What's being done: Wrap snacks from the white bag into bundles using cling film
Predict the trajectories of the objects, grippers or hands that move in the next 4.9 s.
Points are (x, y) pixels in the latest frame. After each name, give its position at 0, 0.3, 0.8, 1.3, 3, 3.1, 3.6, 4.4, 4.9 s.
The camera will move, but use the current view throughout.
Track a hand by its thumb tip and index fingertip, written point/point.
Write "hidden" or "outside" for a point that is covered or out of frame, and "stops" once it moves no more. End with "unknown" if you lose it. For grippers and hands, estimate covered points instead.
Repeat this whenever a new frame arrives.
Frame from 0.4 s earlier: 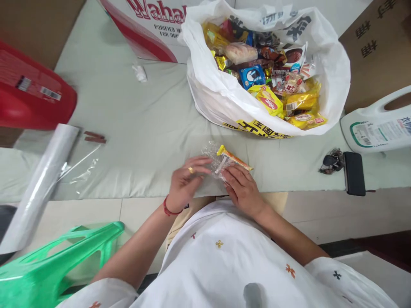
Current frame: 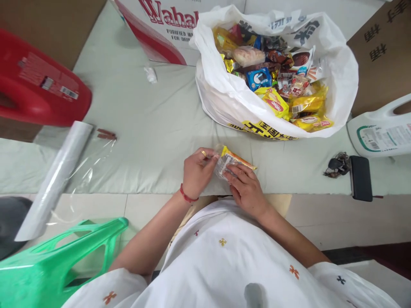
clear cling film wrapper: (225, 166) (237, 167) (238, 175) (234, 165) hidden hidden hidden hidden hidden
left hand: (219, 157)/(219, 160) (237, 187)/(240, 164) (234, 181)/(241, 163) (228, 169)/(229, 159) unknown
right hand: (232, 184)/(220, 173) (233, 186)/(224, 172) (253, 174)/(234, 159) (243, 173)/(241, 154) (337, 159)/(332, 158) (325, 160)/(322, 158) (278, 166)/(272, 163) (236, 176)/(232, 174) (242, 176)/(237, 171)

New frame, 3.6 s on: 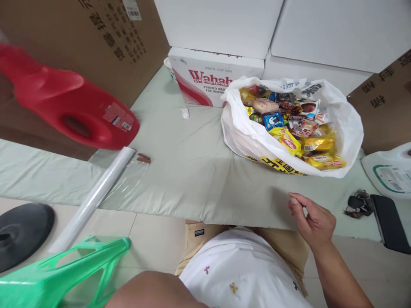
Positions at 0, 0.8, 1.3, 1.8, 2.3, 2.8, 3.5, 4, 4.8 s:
white paper cup with blue print: (168, 65) (168, 65) (166, 65) (160, 62) (187, 114) (209, 139) (249, 184) (309, 251) (368, 101)
right hand: (295, 200)/(288, 196) (252, 206)/(247, 203) (256, 206)/(251, 200) (256, 205)/(254, 200) (256, 202)/(252, 199) (258, 203)/(251, 202) (264, 206)/(258, 202) (312, 257)/(306, 218) (376, 104)/(381, 117)

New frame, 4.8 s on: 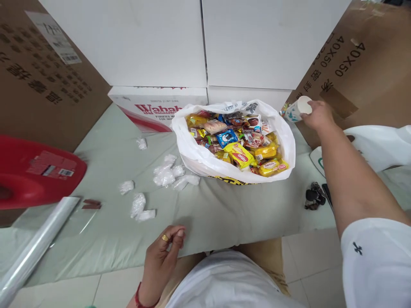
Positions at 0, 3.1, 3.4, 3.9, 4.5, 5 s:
white paper cup with blue print: (298, 110) hidden hidden (287, 115) stops
crinkled piece of cling film: (138, 204) (124, 204) (129, 214) (219, 227) (226, 227) (227, 228)
left hand: (182, 233)/(186, 232) (144, 202)/(142, 203) (125, 210)/(128, 212) (215, 234)/(216, 237) (216, 229)/(216, 220) (215, 236)/(210, 238)

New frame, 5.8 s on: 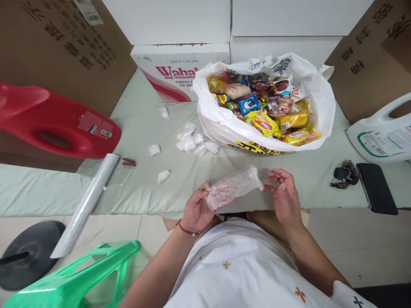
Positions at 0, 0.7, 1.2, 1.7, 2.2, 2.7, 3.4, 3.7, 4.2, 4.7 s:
crinkled piece of cling film: (234, 188) (235, 192) (244, 192) (242, 195) (250, 172) (235, 179) (253, 187) (253, 190) (256, 188) (261, 189)
left hand: (209, 193)/(207, 193) (213, 195)/(207, 199) (211, 194)/(203, 197) (216, 193)/(206, 198) (223, 190)/(218, 197) (246, 193)/(245, 200) (237, 194)/(237, 204) (204, 194)/(206, 197) (171, 175)/(148, 162) (162, 152)/(151, 138)
right hand: (272, 182)/(271, 172) (254, 187)/(258, 181) (286, 175)/(287, 177) (271, 186)/(271, 184) (278, 192)/(273, 191) (255, 212)/(249, 209) (266, 185)/(266, 189) (270, 187)/(271, 190) (270, 186)/(272, 188) (275, 187)/(276, 188)

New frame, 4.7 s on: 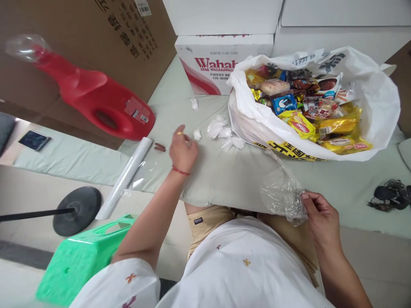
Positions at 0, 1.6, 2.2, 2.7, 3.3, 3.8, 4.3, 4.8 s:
roll of cling film: (125, 178) (185, 135) (211, 125) stops
crinkled piece of cling film: (284, 193) (285, 193) (287, 193) (283, 186) (272, 193) (266, 196) (273, 189) (268, 193)
left hand: (190, 141)/(182, 126) (198, 139)/(189, 127) (218, 133)/(212, 129) (285, 185)/(276, 185) (258, 179)/(253, 187) (241, 185)/(240, 190) (264, 174)/(262, 180) (258, 164)/(264, 175)
right hand: (302, 194)/(301, 195) (294, 199)/(292, 198) (296, 199)/(293, 198) (282, 194)/(276, 195) (306, 193)/(303, 191) (282, 175)/(279, 178) (278, 177)/(278, 181) (278, 185)/(277, 182)

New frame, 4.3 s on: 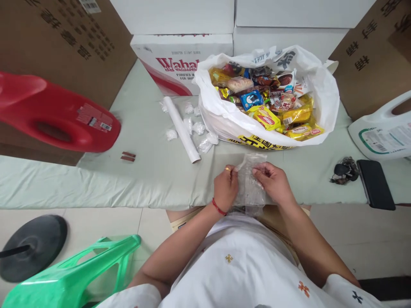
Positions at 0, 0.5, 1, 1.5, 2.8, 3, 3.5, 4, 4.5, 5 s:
crinkled piece of cling film: (249, 181) (245, 186) (242, 181) (241, 181) (242, 186) (243, 186) (246, 180) (245, 184) (241, 180) (236, 181)
left hand: (240, 169)/(240, 175) (232, 160)/(240, 170) (220, 158)/(230, 173) (212, 154)/(223, 171) (213, 160)/(219, 177) (218, 160)/(223, 179) (219, 160)/(224, 181) (218, 161)/(224, 181) (212, 157)/(217, 177) (209, 156)/(218, 176)
right hand: (252, 170)/(253, 173) (252, 176)/(252, 175) (261, 171)/(259, 171) (264, 173)/(269, 164) (271, 198)/(276, 207) (276, 186)/(277, 186) (275, 151)/(267, 159) (270, 171)/(260, 160) (282, 157)/(283, 154) (268, 176)/(260, 165)

